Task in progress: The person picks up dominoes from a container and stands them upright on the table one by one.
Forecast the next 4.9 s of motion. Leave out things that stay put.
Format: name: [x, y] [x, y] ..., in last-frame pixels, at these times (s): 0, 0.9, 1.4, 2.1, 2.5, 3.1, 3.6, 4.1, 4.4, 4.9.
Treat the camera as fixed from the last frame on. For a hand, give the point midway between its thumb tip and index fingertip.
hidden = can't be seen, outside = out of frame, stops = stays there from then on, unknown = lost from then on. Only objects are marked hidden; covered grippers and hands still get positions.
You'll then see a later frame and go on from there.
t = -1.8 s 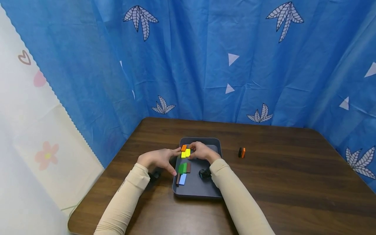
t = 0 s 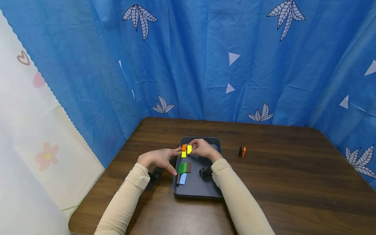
yellow domino: [189, 149] [191, 144] [192, 144] [195, 140] [199, 138] [206, 137] [218, 132] [229, 130] [237, 130] [248, 133]
right hand: [189, 151] [191, 146] [189, 146] [192, 142] [196, 138] [202, 138] [216, 132] [227, 129] [235, 128] [246, 129]

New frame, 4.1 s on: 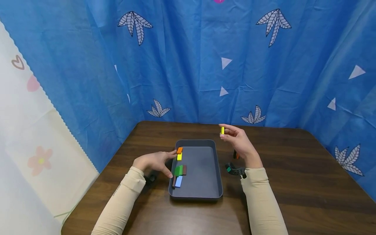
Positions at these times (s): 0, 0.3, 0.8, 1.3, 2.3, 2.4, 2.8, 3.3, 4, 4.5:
yellow domino: [223, 131] [230, 131] [241, 134] [247, 138] [248, 145] [247, 146] [246, 148] [243, 151] stops
right hand: [221, 130] [229, 129] [239, 130] [246, 134] [248, 143] [248, 144] [246, 147] [244, 150] stops

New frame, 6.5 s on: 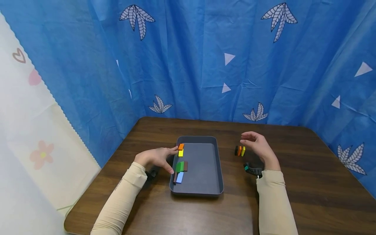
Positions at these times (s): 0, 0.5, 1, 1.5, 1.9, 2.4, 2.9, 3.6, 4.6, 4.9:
green domino: [178, 168] [178, 168] [178, 168] [178, 168] [178, 168] [178, 168] [178, 167] [178, 167] [184, 157] [186, 154]
right hand: [242, 138] [221, 134] [191, 142] [181, 156] [178, 164] [176, 168] [175, 170] [176, 170] [184, 159] [187, 156]

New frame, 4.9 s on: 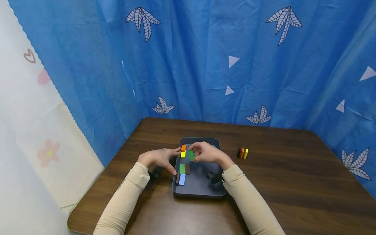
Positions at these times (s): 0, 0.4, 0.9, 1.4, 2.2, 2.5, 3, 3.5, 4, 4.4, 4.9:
green domino: [192, 155] [194, 188] stops
brown domino: [187, 169] [187, 169] [187, 169] [188, 169] [189, 166] [190, 162] [197, 155] [207, 149] [226, 139] [244, 135] [253, 138]
right hand: [190, 157] [197, 154] [192, 170] [186, 171] [189, 167] [190, 164] [195, 158] [203, 151] [223, 139] [241, 134] [252, 137]

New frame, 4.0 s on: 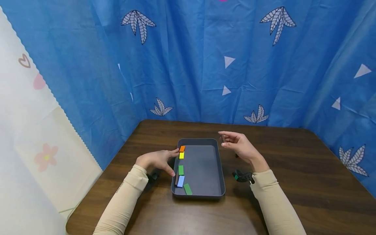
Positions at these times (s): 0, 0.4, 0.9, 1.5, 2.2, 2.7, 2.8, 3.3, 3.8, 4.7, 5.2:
brown domino: [223, 139] [240, 134] [250, 137] [253, 146] [248, 153] stops
right hand: [220, 139] [238, 133] [249, 136] [253, 146] [250, 154] [248, 155] [248, 155] [247, 155] [247, 156] [255, 136] [234, 119]

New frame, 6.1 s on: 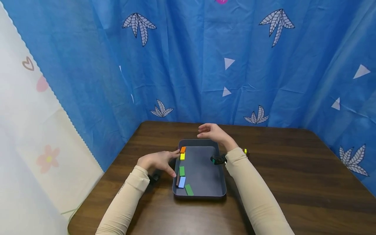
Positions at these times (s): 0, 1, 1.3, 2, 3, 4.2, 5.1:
right hand: [198, 133] [185, 147] [185, 148] [184, 150] [183, 151] [185, 150] [190, 149]

